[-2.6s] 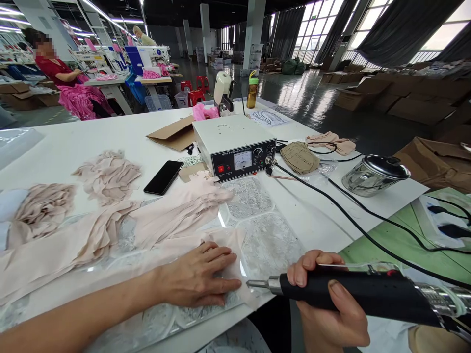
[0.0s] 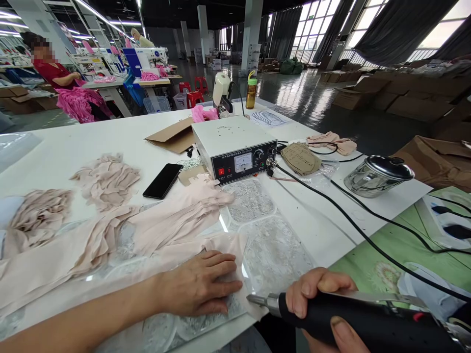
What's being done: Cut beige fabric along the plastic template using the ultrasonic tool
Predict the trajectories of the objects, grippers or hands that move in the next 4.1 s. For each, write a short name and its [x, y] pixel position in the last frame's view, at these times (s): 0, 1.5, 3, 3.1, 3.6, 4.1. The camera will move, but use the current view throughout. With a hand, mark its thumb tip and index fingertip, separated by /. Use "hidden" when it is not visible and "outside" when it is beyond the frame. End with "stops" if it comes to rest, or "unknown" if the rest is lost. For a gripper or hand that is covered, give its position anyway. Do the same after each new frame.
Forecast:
black handheld ultrasonic cutting tool: [357, 323] [332, 262] [336, 274] [336, 275] [343, 289] [348, 301]
right hand: [342, 312]/[327, 295] [301, 248]/[300, 239] [303, 259]/[301, 252] [307, 261]/[303, 252] [310, 275]/[304, 263] [318, 288]/[310, 275]

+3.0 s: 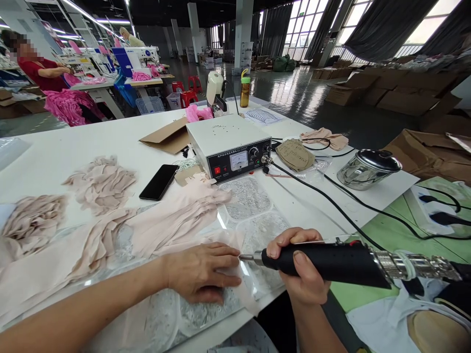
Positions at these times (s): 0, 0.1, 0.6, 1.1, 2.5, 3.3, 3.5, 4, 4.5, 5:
black handheld ultrasonic cutting tool: [327, 263] [327, 263] [335, 276] [339, 287] [217, 349] stops
beige fabric piece: [208, 239] [208, 239] [208, 239] [208, 239] [222, 278] outside outside [118, 317] [105, 336] [123, 317]
left hand: [226, 306]/[240, 287] [226, 305]/[240, 286] [226, 306]/[239, 287] [225, 305]/[240, 288] [209, 262]/[208, 269] outside/[117, 339] [70, 349]/outside [98, 301]/[94, 312] [75, 324]/[78, 335] [103, 301]/[103, 307]
right hand: [297, 251]/[295, 245] [301, 252]/[297, 244] [304, 265]/[299, 254] [312, 277]/[304, 265] [235, 311]/[238, 289] [153, 344]/[171, 326] [132, 321]/[147, 313] [151, 276]/[153, 270] [144, 281]/[155, 288] [146, 328]/[132, 329]

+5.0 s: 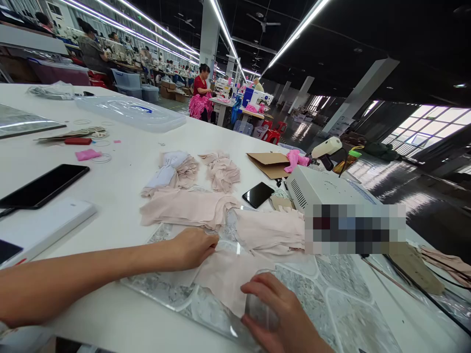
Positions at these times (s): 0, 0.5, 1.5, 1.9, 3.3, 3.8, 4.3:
beige fabric piece: [227, 275] [222, 273] [211, 211] [185, 205] hidden hidden hidden
beige fabric piece: hidden hidden hidden [284, 232] [279, 228] [287, 232] [282, 317]
left hand: [211, 248]/[208, 252] [209, 253]/[210, 250] [204, 212]/[206, 214] [272, 243]/[276, 231] [279, 232]/[280, 224] [279, 238]/[276, 242] [258, 307]/[254, 309]
right hand: [251, 302]/[244, 293] [253, 268]/[244, 260] unknown

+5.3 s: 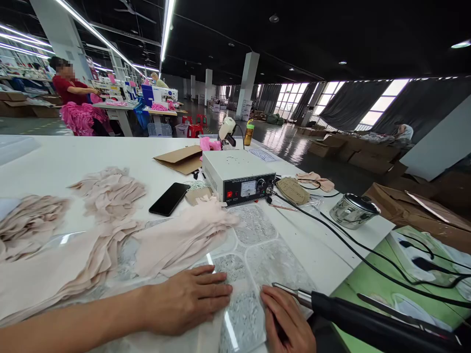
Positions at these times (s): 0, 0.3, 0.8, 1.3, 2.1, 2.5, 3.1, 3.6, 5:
black handheld ultrasonic cutting tool: [361, 322] [361, 322] [361, 322] [355, 324] [302, 266] [298, 263] [304, 268] [301, 268] [290, 272]
beige fabric piece: [206, 329] [196, 339] stops
right hand: [271, 308]/[260, 296] [272, 309]/[260, 298] [281, 320]/[271, 312] [365, 319]/[364, 292] [300, 261]/[297, 256] [294, 259]/[293, 256] [300, 266]/[299, 263] [296, 264]/[295, 263] [280, 267]/[282, 268]

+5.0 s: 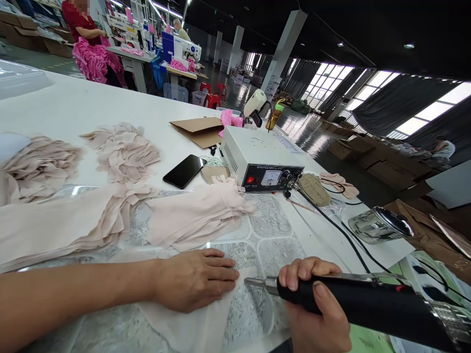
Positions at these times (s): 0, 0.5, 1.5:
black handheld ultrasonic cutting tool: [350, 298] [366, 308] [378, 320]
beige fabric piece: [200, 319] [200, 319] [219, 313]
left hand: [224, 296]/[239, 293] [224, 299]/[240, 292] [214, 327]/[229, 306]
right hand: [315, 277]/[316, 278] [331, 284]/[329, 281] [337, 288]/[336, 279]

